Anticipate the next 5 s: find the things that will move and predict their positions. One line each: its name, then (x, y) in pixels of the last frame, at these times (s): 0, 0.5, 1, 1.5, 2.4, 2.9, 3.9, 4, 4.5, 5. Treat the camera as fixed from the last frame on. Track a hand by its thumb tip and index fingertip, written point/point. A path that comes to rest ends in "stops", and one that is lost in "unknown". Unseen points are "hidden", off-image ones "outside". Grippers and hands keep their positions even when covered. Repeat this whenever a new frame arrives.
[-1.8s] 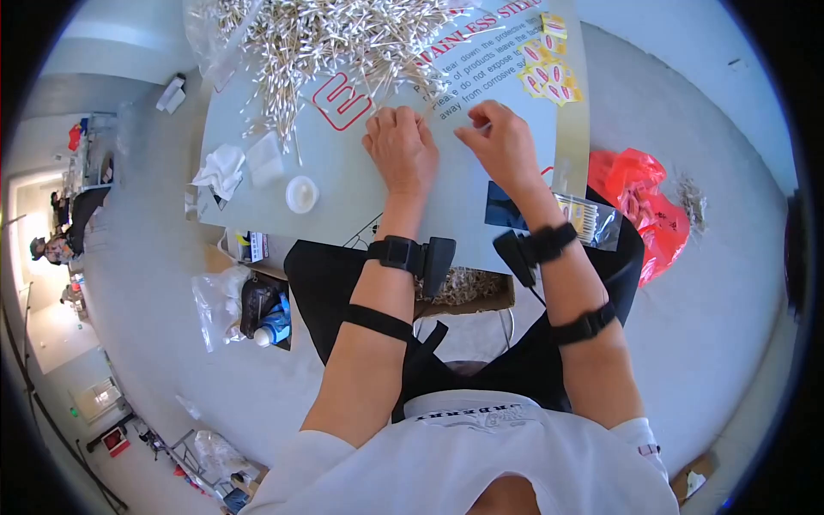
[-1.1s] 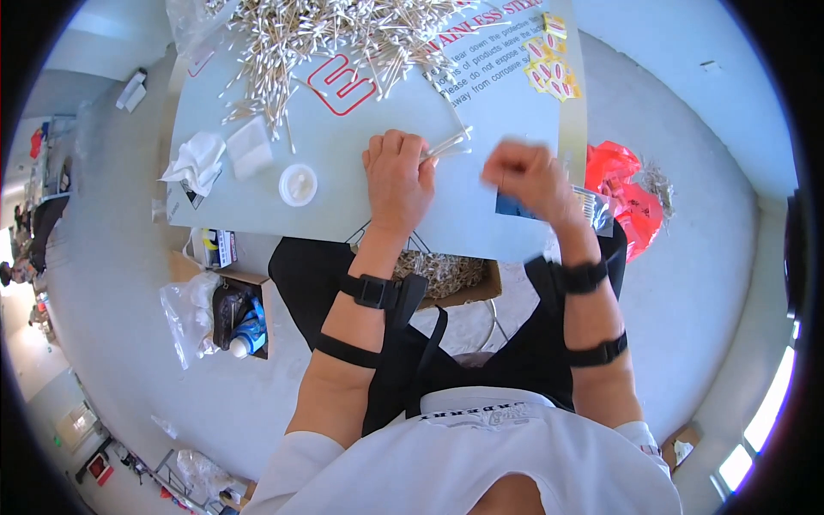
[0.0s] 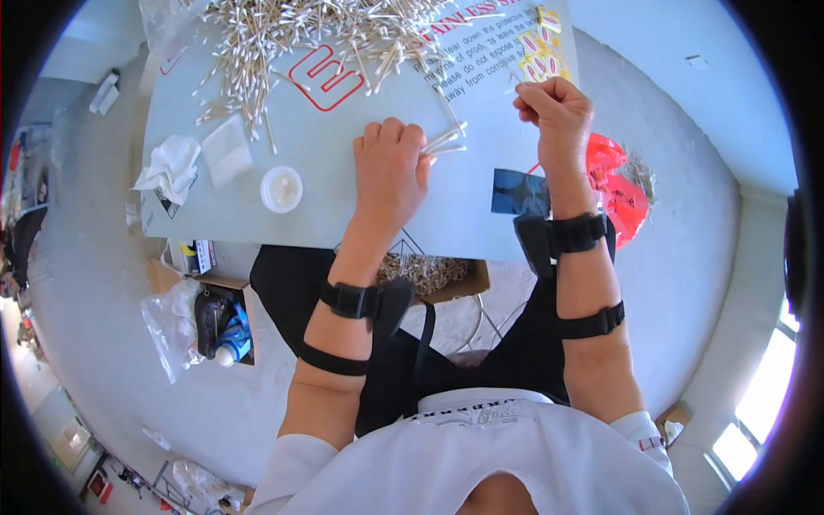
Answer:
bunch of cotton swabs: (436, 143) (435, 145) (433, 144) (435, 146) (469, 172) (468, 174) (473, 171) stops
cotton swab: (516, 77) (487, 118) hidden hidden hidden hidden hidden hidden hidden hidden
cotton swab: hidden (535, 103) (535, 103) (499, 99) hidden hidden hidden hidden hidden hidden
left hand: (425, 162)/(420, 148) (423, 163)/(422, 141) (422, 168)/(421, 138) (421, 165)/(421, 150) (456, 181)/(455, 173) (461, 183)/(458, 171) (457, 183)/(456, 173) (459, 182)/(456, 172) (459, 181)/(458, 170) (456, 181)/(454, 162)
right hand: (519, 87)/(524, 96) (507, 134)/(506, 132) (521, 168)/(524, 157) (497, 99)/(501, 99) (458, 102)/(457, 90) (414, 35)/(404, 26) (454, 86)/(458, 74) (454, 92)/(461, 84) (464, 104)/(473, 97) (477, 106)/(478, 106)

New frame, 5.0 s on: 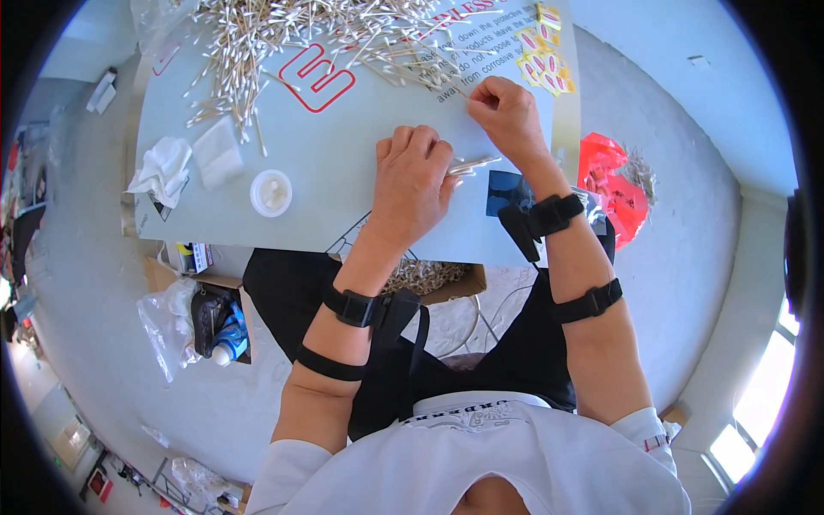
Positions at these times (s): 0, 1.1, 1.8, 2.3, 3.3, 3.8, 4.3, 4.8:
left hand: (451, 181)/(449, 162) (451, 181)/(447, 141) (452, 182)/(449, 140) (451, 182)/(447, 140) (453, 181)/(449, 138) (454, 184)/(451, 144) stops
right hand: (474, 104)/(475, 104) (457, 124)/(457, 118) (453, 70)/(461, 81) (473, 95)/(468, 77) (473, 106)/(475, 102) (458, 131)/(461, 127) (440, 98)/(446, 91) (464, 120)/(467, 120)

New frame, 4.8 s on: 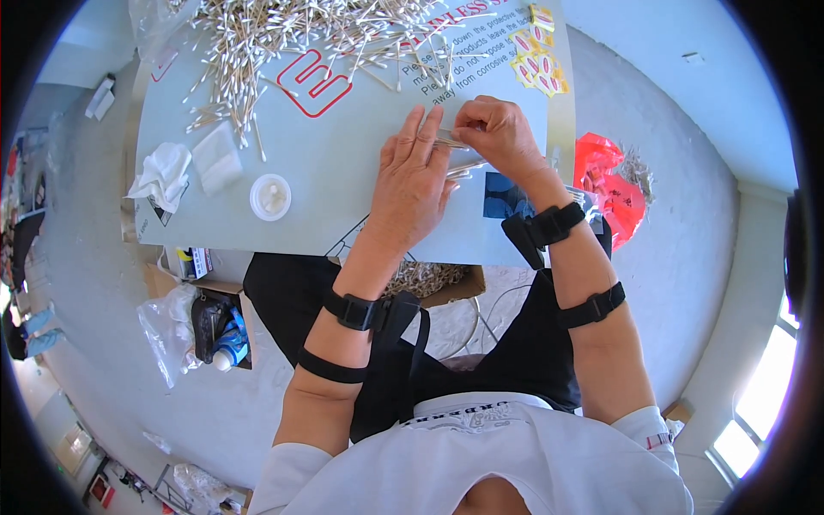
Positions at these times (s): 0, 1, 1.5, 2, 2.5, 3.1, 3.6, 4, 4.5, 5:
bunch of cotton swabs: (457, 161) (466, 166) (473, 149) (470, 172) (495, 186) (497, 181) (499, 183) stops
left hand: (449, 181)/(447, 148) (463, 186)/(457, 134) (480, 178)/(471, 111) (440, 146)/(412, 109) (479, 146)/(468, 120) (463, 141)/(463, 115) (497, 198)/(478, 145) (501, 177)/(469, 132) (502, 183)/(471, 130) (505, 182)/(487, 130)
right hand: (459, 122)/(463, 123) (466, 141)/(468, 136) (521, 141)/(506, 127) (528, 160)/(518, 135) (548, 160)/(535, 138) (540, 163)/(526, 140) (547, 164)/(529, 142) (553, 163)/(534, 141) (547, 163)/(532, 139) (544, 166)/(528, 142)

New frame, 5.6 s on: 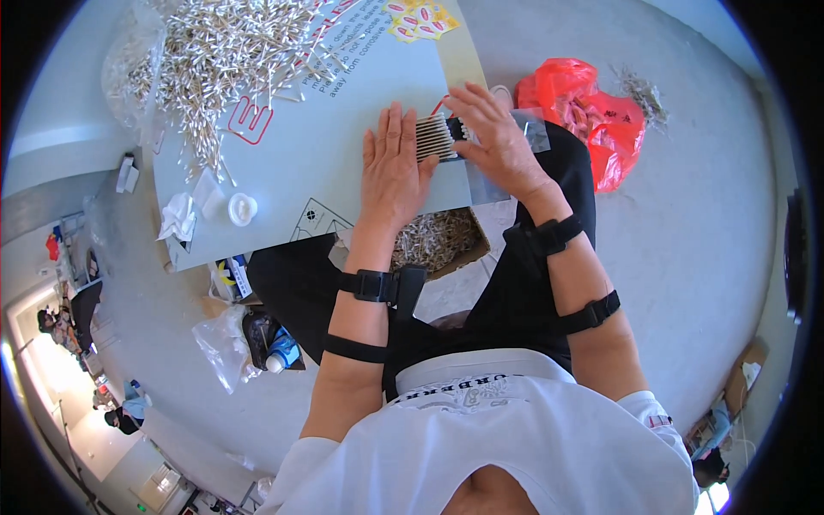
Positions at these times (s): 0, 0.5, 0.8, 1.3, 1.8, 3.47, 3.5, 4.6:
bunch of cotton swabs: (429, 138) (437, 140) (449, 138) (456, 136) (481, 132) hidden hidden hidden
clear swab packet with yellow label: (525, 131) (505, 135) (491, 134) (495, 132) (495, 131) (505, 131) stops
left hand: (433, 155)/(409, 110) (441, 167)/(418, 117) (457, 168)/(434, 116) (457, 133)/(417, 96) (469, 119)/(444, 90) (340, 142)/(330, 110) (339, 143)/(326, 111) (338, 117)/(317, 114)
right hand: (457, 140)/(448, 101) (465, 148)/(468, 104) (479, 150)/(492, 104) (514, 104)/(504, 120) (507, 103)/(505, 121) (394, 128)/(389, 118) (394, 131)/(389, 120) (351, 106)/(357, 93)

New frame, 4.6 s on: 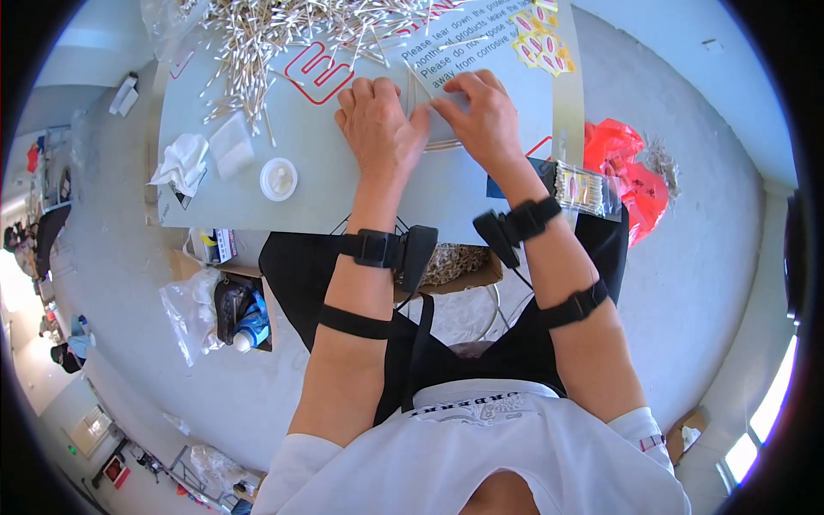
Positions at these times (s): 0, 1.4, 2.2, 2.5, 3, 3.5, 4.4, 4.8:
small bunch of cotton swabs: (443, 144) (442, 144) (438, 149) (438, 149) (438, 149) (438, 149) (470, 159) (460, 160)
left hand: (419, 108)/(396, 95) (416, 145)/(417, 139) (400, 126)/(398, 115) (399, 118)/(399, 114) (398, 122)/(405, 118) (385, 142)/(382, 137) (460, 165)/(460, 159) (399, 121)/(396, 101)
right hand: (441, 102)/(450, 91) (472, 148)/(474, 144) (477, 118)/(478, 112) (467, 135)/(468, 132) (469, 126)/(469, 120) (472, 123)/(472, 119) (477, 126)/(476, 124) (484, 163)/(489, 140)

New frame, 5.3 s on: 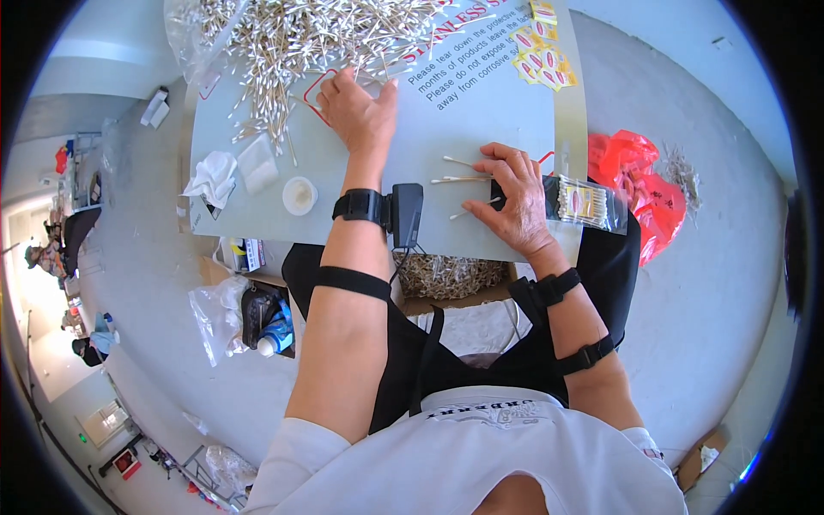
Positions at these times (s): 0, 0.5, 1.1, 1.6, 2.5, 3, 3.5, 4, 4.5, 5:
small bunch of cotton swabs: hidden hidden hidden (373, 75) (447, 107) (445, 122) (446, 125) (450, 130) (459, 128) (459, 128)
left hand: (389, 85)/(351, 69) (363, 74)/(361, 71) (406, 201)/(404, 197) (367, 91)/(354, 79) (417, 106)/(421, 94) (422, 129)/(422, 121) (424, 133)/(423, 127) (430, 138)/(433, 125) (436, 113)/(433, 107) (435, 108)/(436, 107)
right hand: (471, 204)/(482, 169) (473, 203)/(481, 174) (481, 205)/(483, 177) (479, 205)/(482, 179) (476, 203)/(481, 178) (476, 104)/(459, 94) (482, 112)/(482, 114) (467, 122)/(465, 121) (457, 101)/(462, 102) (462, 96)/(471, 97)

